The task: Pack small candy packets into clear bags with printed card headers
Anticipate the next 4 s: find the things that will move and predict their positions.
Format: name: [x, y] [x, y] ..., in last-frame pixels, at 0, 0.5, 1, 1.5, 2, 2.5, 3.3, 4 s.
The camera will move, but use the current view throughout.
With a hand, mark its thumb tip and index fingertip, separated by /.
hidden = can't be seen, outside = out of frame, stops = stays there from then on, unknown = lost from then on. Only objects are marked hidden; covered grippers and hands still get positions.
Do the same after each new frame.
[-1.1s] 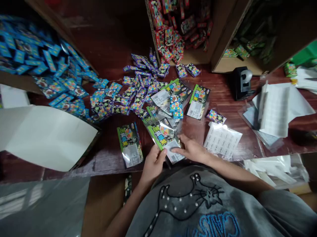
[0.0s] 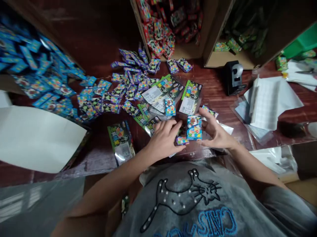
clear bag with green and black printed card: [169, 144] [161, 142] [164, 149] [159, 153] [164, 147] [165, 143] stops
blue candy packet: [194, 128] [177, 132] [173, 130] [179, 124] [180, 143] [179, 139] [178, 134] hidden
purple candy packet: [182, 140] [190, 132] [184, 133] [187, 129] [185, 144] [190, 136] [187, 126] [183, 134]
left hand: [185, 144]/[183, 121] [157, 154]/[169, 133] [163, 158]/[170, 139] [162, 162]/[156, 143] [166, 157]/[165, 136] [167, 153]/[165, 133] [167, 149]/[163, 129] [168, 150]/[167, 130]
right hand: [197, 142]/[198, 108] [183, 146]/[178, 118] [184, 142]/[174, 119] [181, 137]/[177, 115] [186, 154]/[176, 130] [193, 145]/[182, 128] [186, 137]/[182, 120] [186, 144]/[179, 125]

